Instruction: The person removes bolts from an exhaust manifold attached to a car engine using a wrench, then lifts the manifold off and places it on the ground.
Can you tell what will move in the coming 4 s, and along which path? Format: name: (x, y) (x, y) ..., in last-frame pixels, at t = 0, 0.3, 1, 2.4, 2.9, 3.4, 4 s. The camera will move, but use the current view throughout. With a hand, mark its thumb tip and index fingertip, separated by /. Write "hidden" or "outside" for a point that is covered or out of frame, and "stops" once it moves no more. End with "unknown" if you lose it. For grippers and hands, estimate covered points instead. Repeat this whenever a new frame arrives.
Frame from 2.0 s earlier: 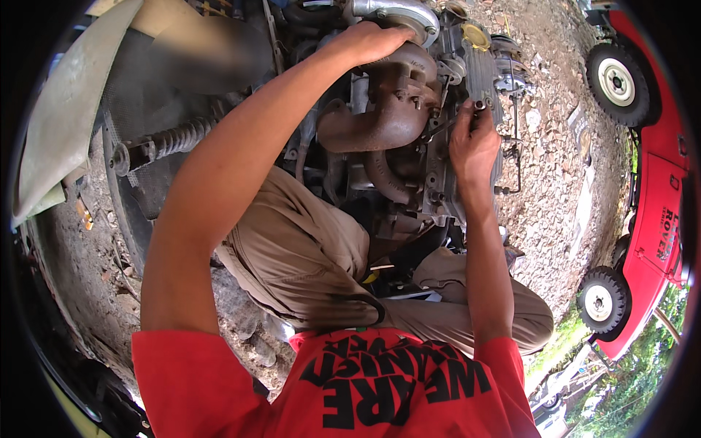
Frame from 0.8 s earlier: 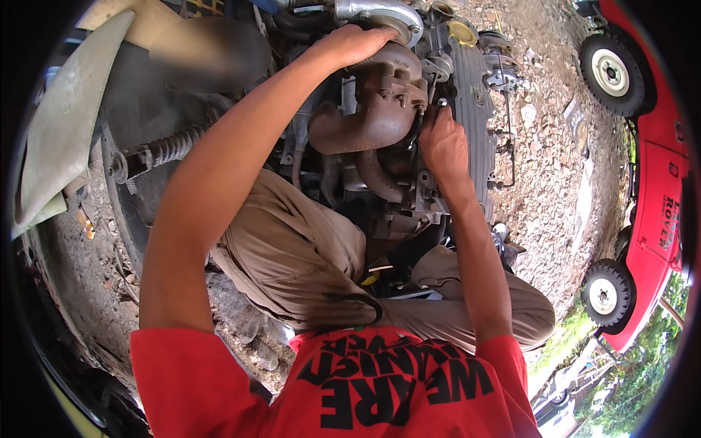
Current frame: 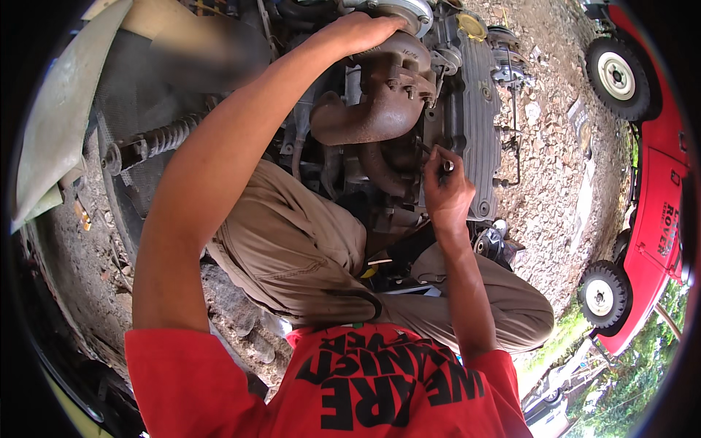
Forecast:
steel combination wrench: (434, 157) (438, 144) (442, 145) (433, 164) (430, 157) (457, 112) (430, 157)
left hand: (405, 23)/(391, 30) (402, 22)/(397, 29) (407, 22)/(395, 32) (408, 20)/(375, 34) (409, 22)/(383, 32) (407, 21)/(390, 31) (406, 21)/(383, 33)
right hand: (431, 156)/(441, 151) (433, 141)/(440, 140) (443, 141)/(449, 139) (430, 162)/(439, 154) (426, 152)/(435, 148) (460, 102)/(461, 117) (426, 149)/(432, 144)

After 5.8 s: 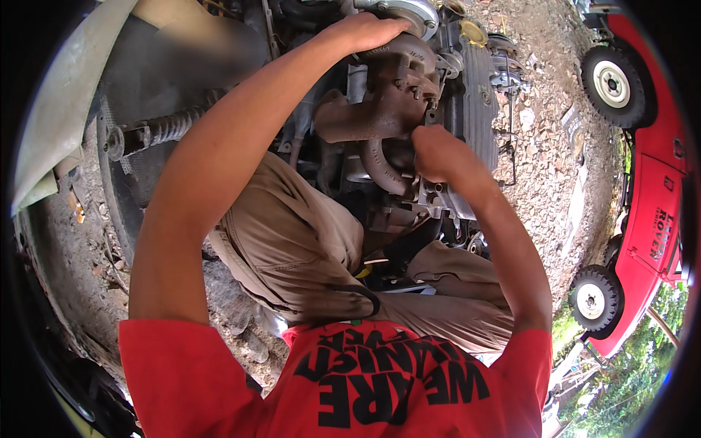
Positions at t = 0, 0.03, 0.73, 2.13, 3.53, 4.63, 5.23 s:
steel combination wrench: (418, 157) (418, 157) (431, 132) (414, 144) hidden hidden hidden
silver cast-metal manifold: (357, 84) (357, 84) (357, 84) (357, 84) (352, 108) stops
left hand: (411, 26)/(389, 27) (410, 26)/(388, 27) (415, 27)/(385, 37) (405, 26)/(379, 31) (357, 143)/(367, 145) (355, 141)/(359, 143) (353, 141)/(358, 142)
right hand: (420, 157)/(419, 147) (420, 157)/(420, 145) (428, 130)/(429, 126) (417, 152)/(419, 138) (424, 160)/(420, 145) (421, 157)/(423, 142) (418, 155)/(422, 143)

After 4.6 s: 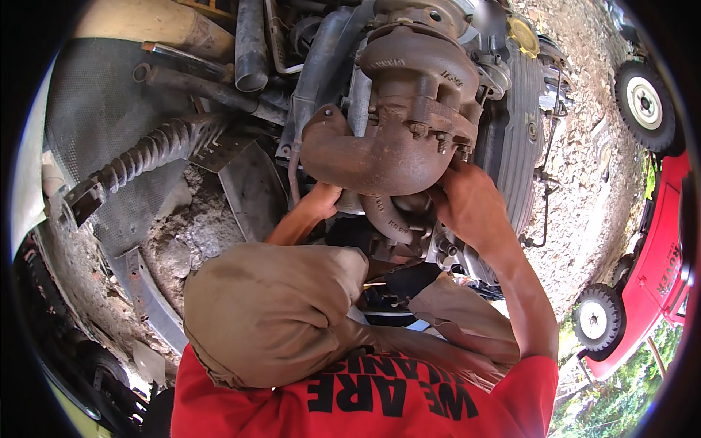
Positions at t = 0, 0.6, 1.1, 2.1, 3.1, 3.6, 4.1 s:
right hand: (435, 195)/(440, 174) (432, 192)/(438, 176) (435, 192)/(434, 174) (437, 194)/(434, 167) (424, 185)/(433, 162) (428, 192)/(427, 173) (428, 190)/(420, 181)

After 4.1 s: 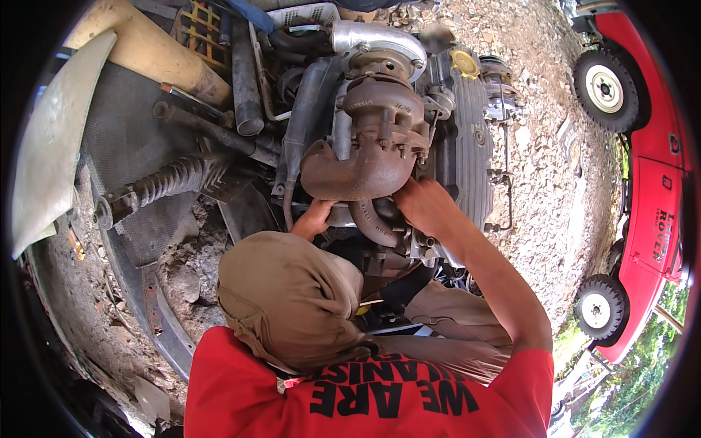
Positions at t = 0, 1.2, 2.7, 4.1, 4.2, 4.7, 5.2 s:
steel combination wrench: hidden (438, 204) (529, 193) (497, 198) (498, 202) (453, 219) (472, 198)
silver cast-metal manifold: (342, 138) hidden hidden (235, 168) (242, 165) (224, 117) (138, 178)
right hand: (406, 203)/(399, 197) (444, 214)/(434, 192) (519, 193)/(513, 197) (488, 207)/(495, 197) (485, 210)/(492, 197) (458, 232)/(460, 214) (484, 213)/(479, 210)

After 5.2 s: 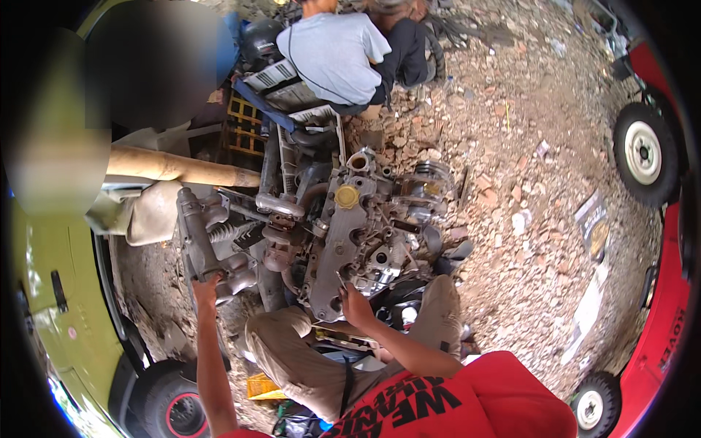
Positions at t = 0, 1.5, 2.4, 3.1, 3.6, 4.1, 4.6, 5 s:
steel combination wrench: (342, 283) hidden hidden (647, 293) (595, 266) (511, 363) (505, 380) (561, 367)
silver cast-metal manifold: (204, 243) (502, 404) (562, 420) (570, 418) (532, 431) outside outside outside
left hand: (221, 272)/(202, 270) (549, 403)/(520, 390) (563, 428)/(539, 409) (596, 410)/(565, 402) (551, 431)/(525, 419) outside/(472, 437) outside outside
right hand: (347, 293)/(349, 290) (575, 391)/(560, 371) (612, 358)/(602, 346) (631, 318)/(632, 302) (590, 277)/(575, 281) (512, 371)/(502, 369) (506, 385)/(487, 383) (550, 375)/(530, 375)

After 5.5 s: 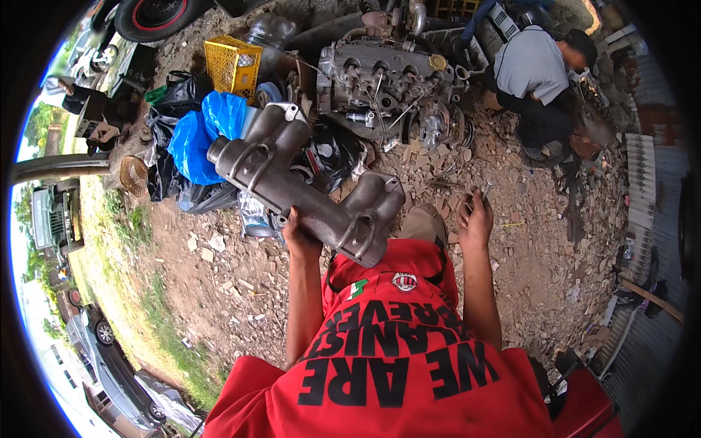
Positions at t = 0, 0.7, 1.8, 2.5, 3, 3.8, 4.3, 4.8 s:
steel combination wrench: (482, 199) hidden (416, 183) (417, 192) (417, 192) (417, 192) (417, 192) hidden
silver cast-metal manifold: (307, 195) (368, 226) (382, 181) stops
small thin metal blade: hidden hidden hidden hidden hidden (474, 146) (427, 172) (409, 189)
left hand: (291, 210)/(302, 191) (363, 212)/(369, 213) (384, 183)/(376, 176) (384, 191)/(384, 181) (402, 179)/(405, 169) (409, 178)/(409, 165) (401, 163)/(398, 157) (393, 190)/(374, 177)
right hand: (477, 190)/(469, 190) (442, 255)/(447, 257) (417, 184)/(422, 186) (446, 182)/(450, 179) (438, 197)/(439, 196) (471, 150)/(474, 149) (430, 178)/(431, 172) (409, 190)/(410, 188)

